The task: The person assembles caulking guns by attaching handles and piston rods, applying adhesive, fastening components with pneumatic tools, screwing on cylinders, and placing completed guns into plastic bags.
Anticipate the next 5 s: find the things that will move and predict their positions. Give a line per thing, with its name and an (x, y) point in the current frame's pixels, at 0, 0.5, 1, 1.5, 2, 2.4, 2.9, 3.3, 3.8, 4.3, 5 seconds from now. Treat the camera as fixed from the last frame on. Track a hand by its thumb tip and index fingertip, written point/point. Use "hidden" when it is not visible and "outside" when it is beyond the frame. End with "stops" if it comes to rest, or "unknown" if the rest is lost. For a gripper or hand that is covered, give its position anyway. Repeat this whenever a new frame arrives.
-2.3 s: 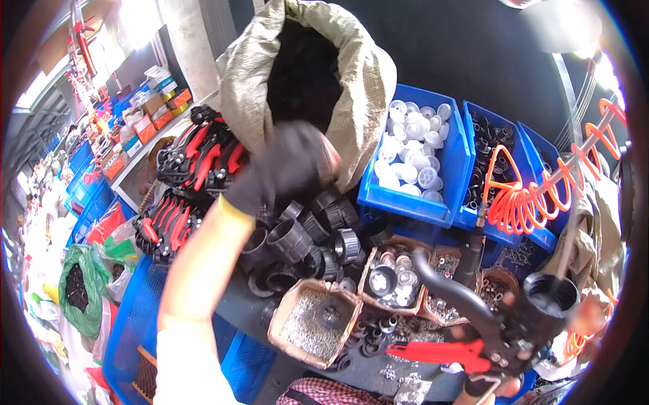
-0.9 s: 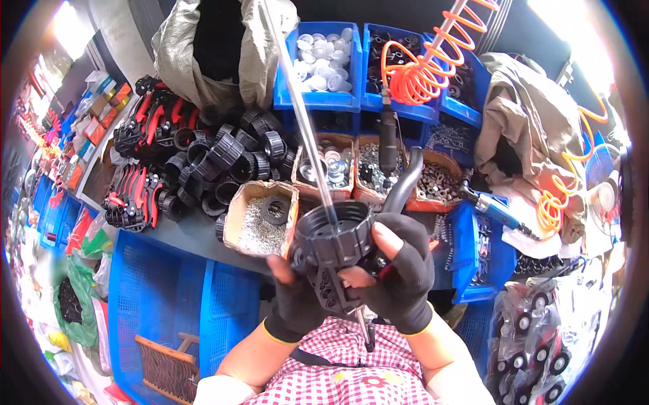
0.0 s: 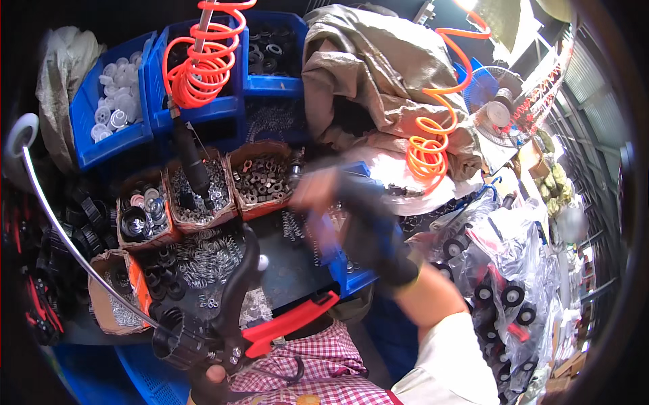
black and red caulking gun handle with piston rod: (211, 347) (241, 333) (232, 340) (232, 332) (217, 344) (217, 344) (217, 344) (217, 344) (235, 331) (228, 336) (228, 336)
black pneumatic screwdriver: (190, 157) (190, 157) (190, 157) (196, 143) (205, 143) (212, 369) (215, 396) (211, 395) (217, 368) (197, 373) (232, 369)
left hand: (223, 368)/(216, 326) (242, 345)/(244, 329) (227, 345)/(220, 320) (250, 321)/(221, 300) (139, 305)/(130, 302) (146, 294)/(144, 293) (222, 356)/(211, 351) (230, 360)/(219, 352) (257, 335)/(246, 318) (205, 329)/(186, 316) (125, 288)/(121, 284)
right hand: (305, 213)/(297, 192) (367, 123)/(367, 106) (266, 342)/(262, 332) (196, 176)/(203, 136) (184, 156)/(184, 133) (249, 383)/(220, 314) outside/(238, 364) outside/(230, 365) (229, 370)/(230, 300) (238, 396)/(218, 333) (277, 395)/(262, 329)

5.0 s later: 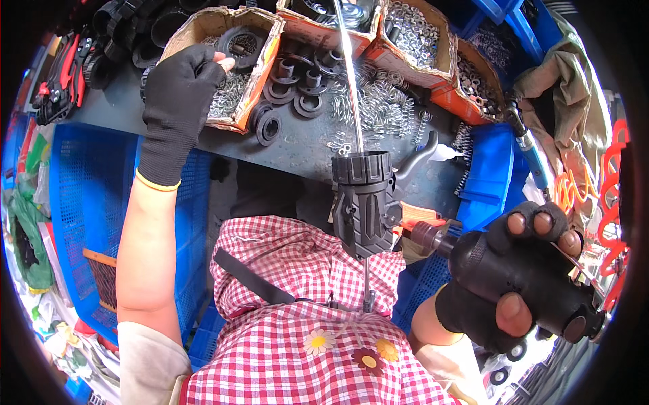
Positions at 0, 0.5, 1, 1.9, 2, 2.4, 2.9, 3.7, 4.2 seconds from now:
black pneumatic screwdriver: (517, 283) (518, 298) (524, 287) (515, 213) (516, 220) (509, 318) (493, 345) (475, 332) (476, 331)
left hand: (225, 66)/(218, 61) (348, 239)/(342, 219) (357, 240)/(355, 218) (231, 85)/(222, 83) (226, 75)/(220, 73) (343, 241)/(341, 227) (352, 227)/(345, 196) (377, 216)/(369, 197) (379, 217)/(370, 197)
right hand: (498, 335)/(576, 242) (488, 350)/(575, 252) (524, 322)/(574, 230) (469, 214)/(521, 152) (476, 209)/(529, 150) (489, 355)/(569, 259) (474, 350)/(545, 272) (461, 326)/(532, 255) (454, 338)/(521, 264)

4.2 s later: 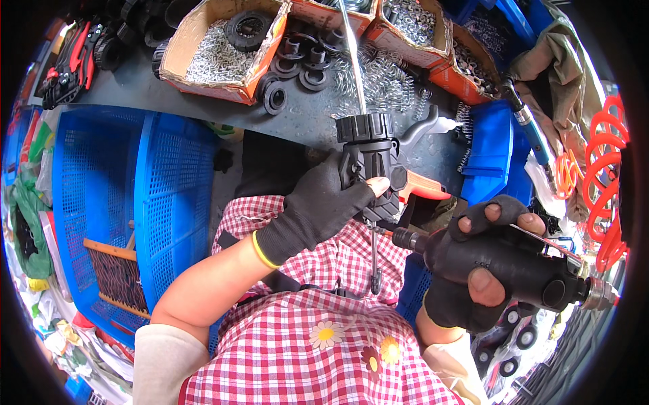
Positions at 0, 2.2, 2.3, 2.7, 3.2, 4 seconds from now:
black and red caulking gun handle with piston rod: (372, 170) (263, 335) (221, 352) (201, 375) (222, 404) outside
left hand: (383, 183)/(373, 167) (209, 353)/(172, 341) (174, 356)/(166, 359) (217, 368)/(219, 366) (203, 392)/(200, 387) outside
right hand: (473, 292)/(531, 208) (261, 319)/(233, 304) (240, 345)/(188, 325) (237, 393)/(176, 347) (258, 403)/(209, 401) outside

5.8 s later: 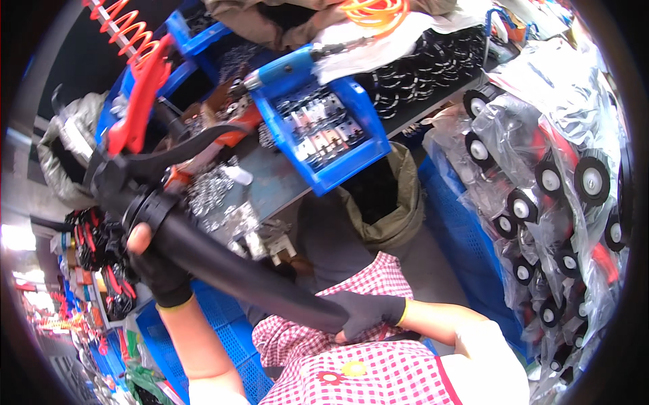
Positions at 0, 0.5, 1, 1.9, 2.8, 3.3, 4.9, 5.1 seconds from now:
black and red caulking gun handle with piston rod: (120, 184) (126, 210) (109, 198) (77, 233) (35, 304) (205, 299) (550, 140) (532, 198)
black cylinder tube: (248, 278) (247, 281) (254, 243) (230, 255) (202, 320) (206, 392) hidden hidden
black ribbed end cap: hidden hidden (379, 262) (358, 297) (337, 295) hidden (373, 269) (438, 267)
blue pneumatic ratchet wrench: (282, 71) (282, 71) (282, 71) (282, 71) (282, 71) (282, 71) (290, 62) (285, 51)
left hand: (137, 232)/(156, 191) (140, 250)/(157, 209) (102, 209)/(120, 190) (81, 230)/(102, 212) (69, 327)/(64, 267) (200, 394)/(202, 332) (305, 70)/(303, 41) (291, 64)/(288, 49)
right hand: (339, 336)/(318, 315) (360, 187)/(360, 177) (367, 294)/(367, 235) (356, 336)/(360, 248) (321, 305)/(285, 285) (333, 277)/(281, 302) (433, 230)/(458, 168) (459, 255)/(473, 218)

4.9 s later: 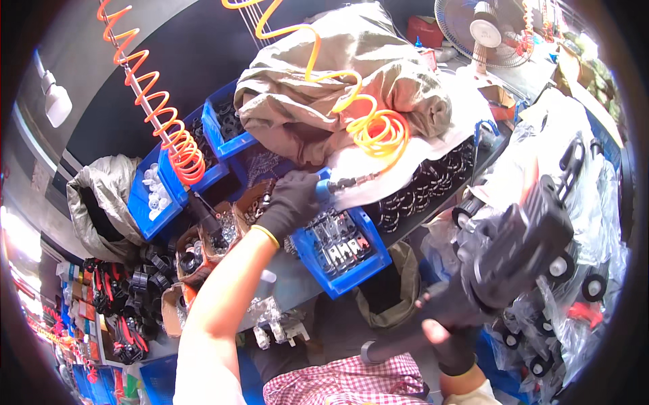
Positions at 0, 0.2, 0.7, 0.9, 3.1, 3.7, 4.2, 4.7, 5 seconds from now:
black and red caulking gun handle with piston rod: (517, 248) (502, 293) (466, 301) (454, 301) (341, 188) (347, 201) (479, 222) (507, 208) hidden
black cylinder tube: hidden hidden hidden hidden (367, 333) (386, 335) (544, 98) (558, 135) hidden
black ribbed end cap: (371, 353) (422, 351) (414, 361) (424, 373) hidden hidden hidden hidden hidden
blue pneumatic ratchet wrench: (316, 189) (310, 169) (306, 186) stops
clear plastic bag: (396, 172) (396, 172) (396, 169) (393, 165) (373, 236) (386, 253) (530, 119) (544, 157) (535, 147)
bagged caulking gun: hidden hidden hidden hidden (555, 180) (555, 180) (557, 184) (553, 196) hidden
left hand: (328, 197)/(327, 172) (316, 186)/(313, 169) (341, 194)/(338, 191) (348, 196)/(338, 191) (365, 370)/(379, 352) outside/(391, 389) (520, 185)/(505, 141) (539, 180)/(540, 139) (530, 218)/(543, 175)
right hand: (415, 328)/(440, 281) (438, 342)/(452, 314) (415, 350)/(426, 323) (417, 353)/(427, 322) (392, 374)/(385, 334) (481, 319)/(479, 306) (553, 166)/(560, 161) (557, 167)/(562, 162) (559, 144)/(565, 127)

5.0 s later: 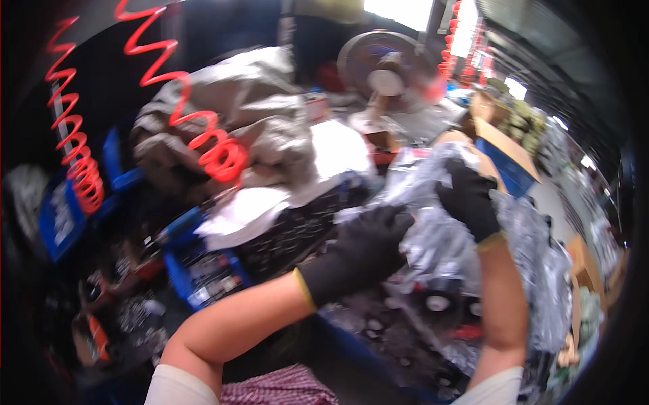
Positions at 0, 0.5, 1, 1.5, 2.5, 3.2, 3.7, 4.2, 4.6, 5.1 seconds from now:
black and red caulking gun handle: hidden hidden hidden hidden (135, 358) (144, 367) (123, 345) (125, 340) (179, 323) (186, 324)
left hand: (394, 260)/(408, 221) (69, 317)/(63, 310) unknown
right hand: (439, 188)/(449, 172) (280, 362)/(260, 336) (141, 340)/(131, 320) (94, 383)/(85, 366) (146, 286)/(146, 284) (147, 339)/(144, 331) (129, 356)/(123, 334) (211, 262)/(205, 252) (195, 260)/(193, 251) (205, 342)/(188, 327)

